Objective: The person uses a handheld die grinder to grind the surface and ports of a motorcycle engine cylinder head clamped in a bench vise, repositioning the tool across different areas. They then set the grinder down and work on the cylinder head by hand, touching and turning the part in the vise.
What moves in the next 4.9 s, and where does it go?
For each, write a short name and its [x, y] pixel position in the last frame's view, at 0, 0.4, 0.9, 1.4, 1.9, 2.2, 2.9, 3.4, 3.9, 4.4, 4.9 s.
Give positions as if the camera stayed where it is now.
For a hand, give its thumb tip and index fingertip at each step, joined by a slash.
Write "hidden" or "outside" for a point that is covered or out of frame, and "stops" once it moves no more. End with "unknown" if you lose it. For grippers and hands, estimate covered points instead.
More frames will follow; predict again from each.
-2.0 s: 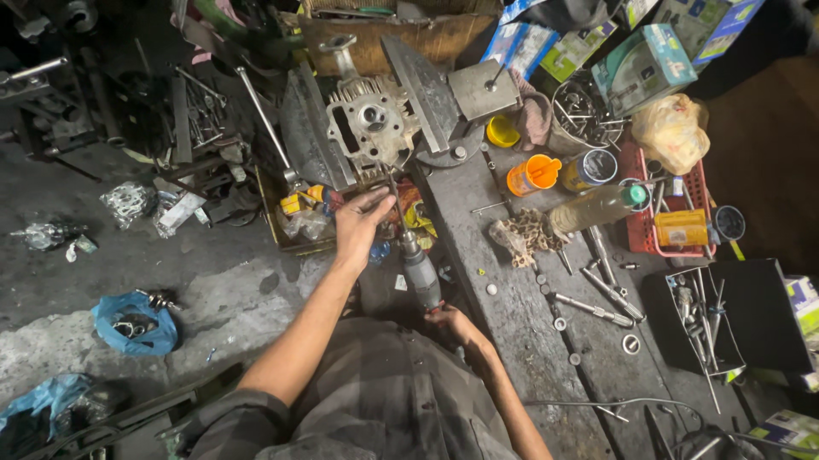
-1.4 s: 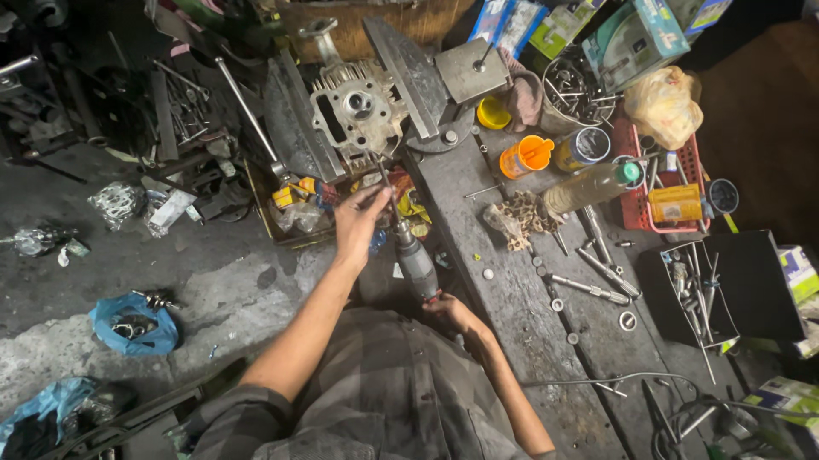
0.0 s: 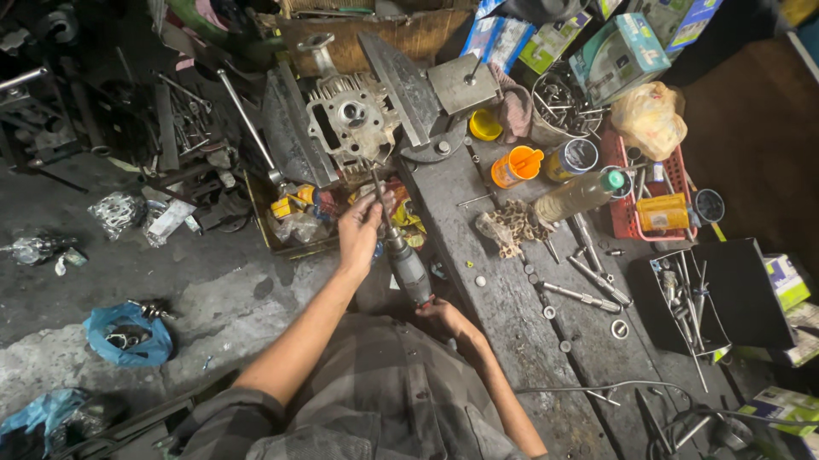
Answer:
left hand: [379, 204]/[384, 191] [384, 198]/[385, 184] [380, 193]/[382, 185] [379, 188]/[379, 181] [378, 183]/[378, 176] [381, 189]/[382, 180] [378, 181]/[385, 181] [369, 187]/[382, 177] [385, 203]/[384, 192] [412, 246]/[404, 245] [415, 250]/[407, 244]
right hand: [420, 311]/[420, 309] [421, 310]/[421, 309] [418, 308]/[418, 306] [417, 308]/[419, 308] [415, 308]/[417, 309] [412, 307]/[414, 306] [413, 306]/[415, 309] [413, 303]/[413, 306] [415, 304]/[421, 310] [430, 281]/[411, 300] [424, 297]/[415, 310]

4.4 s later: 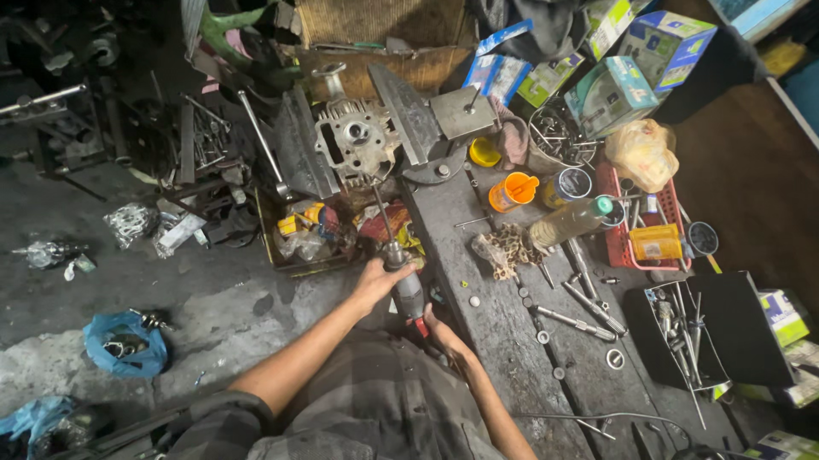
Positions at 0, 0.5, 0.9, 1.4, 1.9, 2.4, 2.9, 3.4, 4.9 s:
right hand: [429, 304]/[409, 322] [422, 319]/[412, 333] [424, 320]/[417, 327] [424, 326]/[416, 331] [418, 334]/[414, 333] stops

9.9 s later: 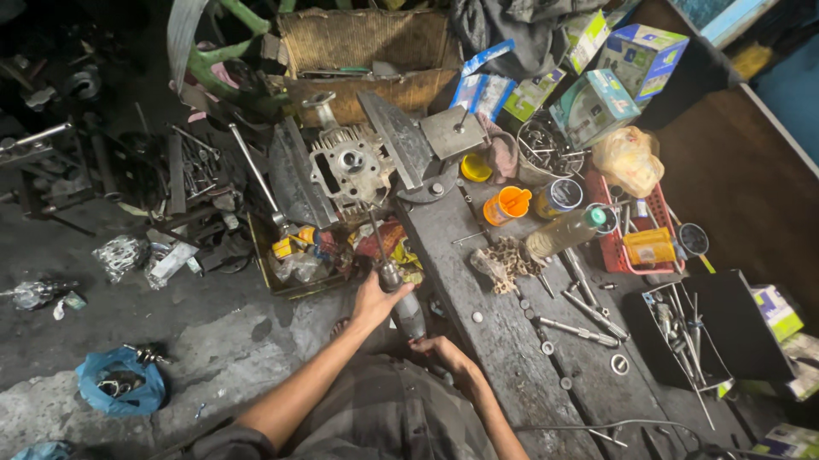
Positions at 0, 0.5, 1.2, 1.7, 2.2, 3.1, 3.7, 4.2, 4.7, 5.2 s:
right hand: [417, 348]/[411, 348] [417, 346]/[412, 349] [418, 347]/[413, 351] [418, 347]/[412, 349] [416, 348]/[414, 353] [416, 349]/[412, 352] [414, 347]/[411, 352] [420, 351]/[413, 352] [400, 346]/[414, 342] [418, 331]/[418, 348]

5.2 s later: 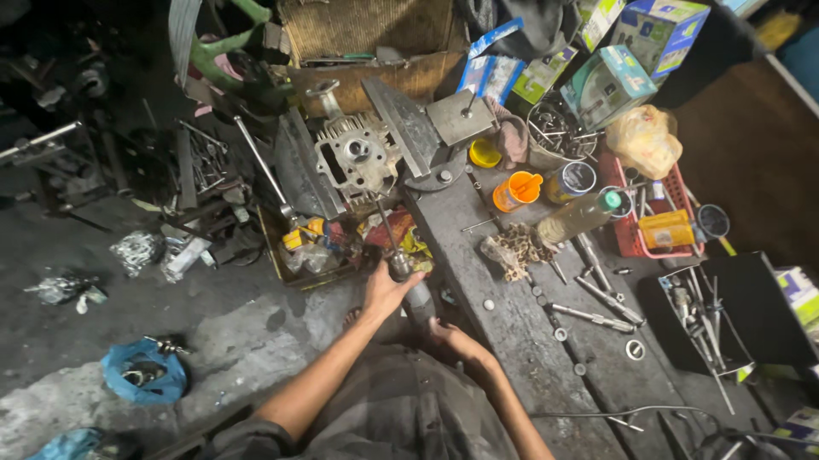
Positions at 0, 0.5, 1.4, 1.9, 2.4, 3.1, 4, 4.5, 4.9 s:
left hand: [422, 276]/[398, 256] [419, 276]/[397, 251] [391, 243]/[398, 232] [384, 222]/[398, 214] [386, 221]/[395, 211] [389, 222]/[388, 209] stops
right hand: [429, 320]/[430, 337] [428, 328]/[427, 336] [426, 337]/[426, 340] [427, 335]/[429, 337] [431, 336]/[430, 338] stops

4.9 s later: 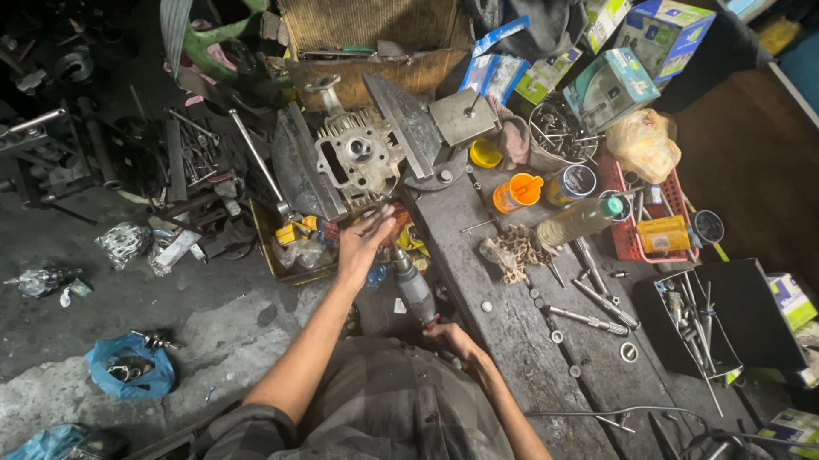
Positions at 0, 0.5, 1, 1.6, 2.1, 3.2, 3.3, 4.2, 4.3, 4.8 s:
left hand: [391, 223]/[387, 208] [391, 224]/[389, 209] [388, 225]/[387, 212] [392, 232]/[389, 219] [388, 237]/[386, 228] [412, 288]/[407, 278] [412, 286]/[406, 277] stops

